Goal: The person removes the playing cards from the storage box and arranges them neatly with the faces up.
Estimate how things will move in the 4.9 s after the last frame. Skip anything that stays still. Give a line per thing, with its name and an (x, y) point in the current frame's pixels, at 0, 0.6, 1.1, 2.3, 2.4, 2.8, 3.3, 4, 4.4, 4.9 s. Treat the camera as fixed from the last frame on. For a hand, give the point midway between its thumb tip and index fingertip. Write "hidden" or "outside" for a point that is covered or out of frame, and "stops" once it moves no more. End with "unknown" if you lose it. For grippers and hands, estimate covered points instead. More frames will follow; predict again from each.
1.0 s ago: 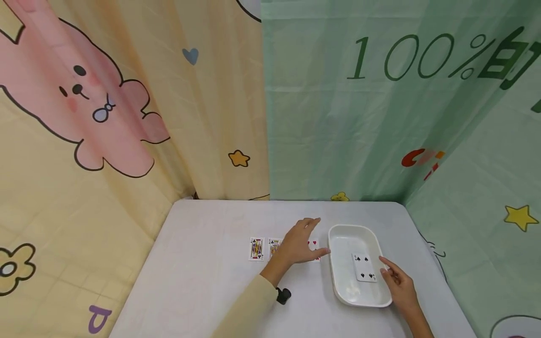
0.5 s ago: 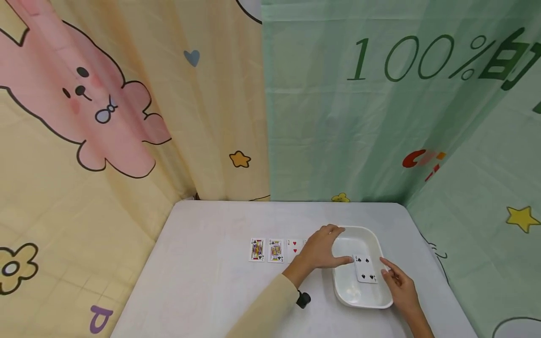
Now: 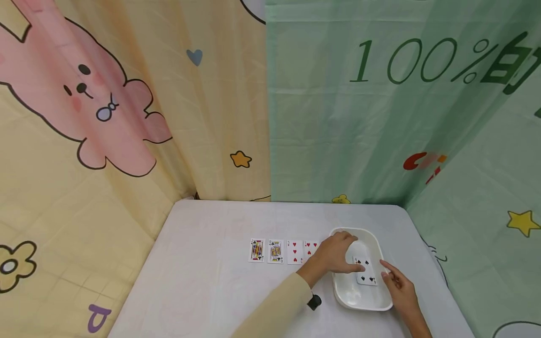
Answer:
four of spades card: (365, 271) (365, 271) (365, 272) (367, 268) (367, 268) (361, 261) (340, 247) (297, 233) (277, 235) (245, 237)
left hand: (361, 255) (367, 264) (362, 274) (365, 269) (365, 268) (359, 262) (336, 248) (295, 235) (273, 237) (241, 239)

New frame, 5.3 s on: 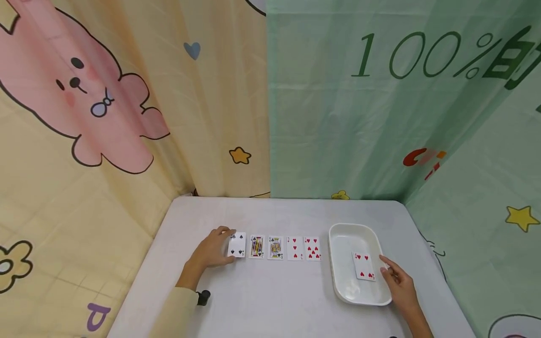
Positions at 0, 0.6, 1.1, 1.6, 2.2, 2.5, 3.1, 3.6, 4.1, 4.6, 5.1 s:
left hand: (233, 246) (231, 247) (232, 247) (233, 246) (250, 237) (268, 232) (316, 231) (343, 237) (364, 251) (366, 263) (360, 270)

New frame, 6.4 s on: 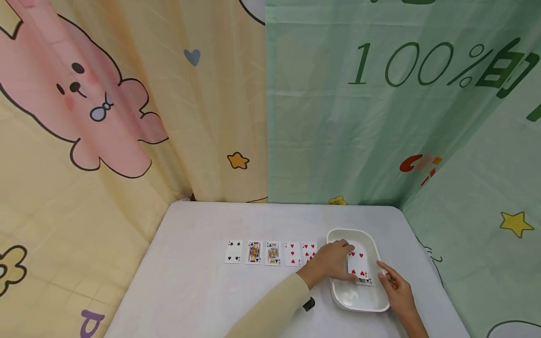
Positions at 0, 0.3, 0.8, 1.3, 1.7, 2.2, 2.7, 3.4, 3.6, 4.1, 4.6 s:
four of hearts card: (358, 264) (352, 256) (334, 247) (300, 240) (274, 237) (241, 234) (217, 246) (214, 252) stops
left hand: (357, 265) (351, 257) (332, 248) (297, 240) (271, 238) (238, 236) (212, 247) (209, 253) (209, 253) (210, 252) (218, 244)

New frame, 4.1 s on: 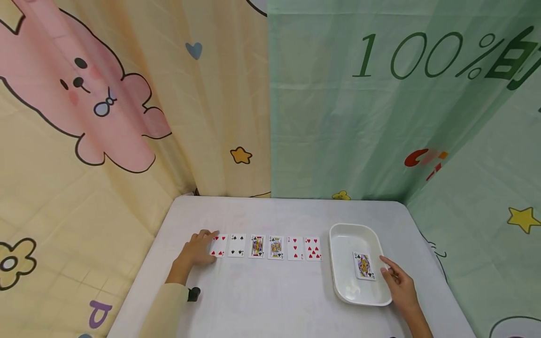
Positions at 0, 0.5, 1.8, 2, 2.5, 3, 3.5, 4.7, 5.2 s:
queen of spades card: (364, 266) (364, 266) (364, 266) (364, 266) (364, 266) (364, 266) (364, 267) (365, 265) (355, 255)
left hand: (213, 247) (221, 239) (306, 223) (319, 225) (351, 241) (365, 255) (365, 265) (364, 266) (352, 256)

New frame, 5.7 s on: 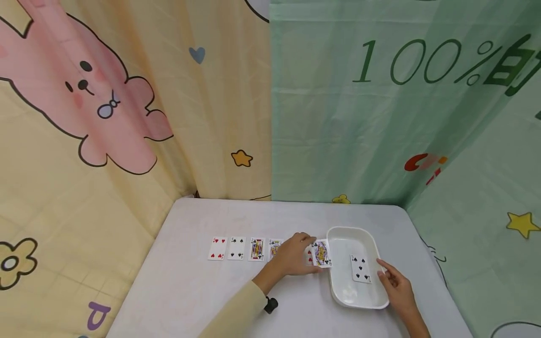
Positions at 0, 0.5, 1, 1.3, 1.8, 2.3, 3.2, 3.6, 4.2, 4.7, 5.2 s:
queen of spades card: (320, 253) (312, 273) (313, 279) (314, 281) stops
left hand: (319, 256) (309, 274) (311, 281) (312, 283) (312, 283) (316, 276) (359, 267) (357, 276) stops

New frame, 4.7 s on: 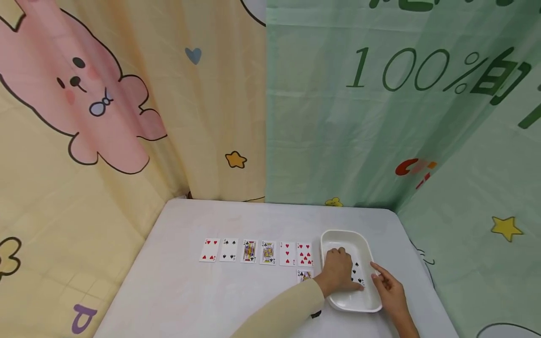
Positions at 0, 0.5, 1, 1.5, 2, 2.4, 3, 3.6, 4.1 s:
five of spades card: (355, 273) (354, 272) (352, 268) (341, 263) (320, 257) (302, 255) (286, 273) (286, 281) (287, 282)
left hand: (352, 277) (351, 277) (349, 276) (342, 267) (319, 258) (300, 258) (284, 275) (284, 282) (285, 285)

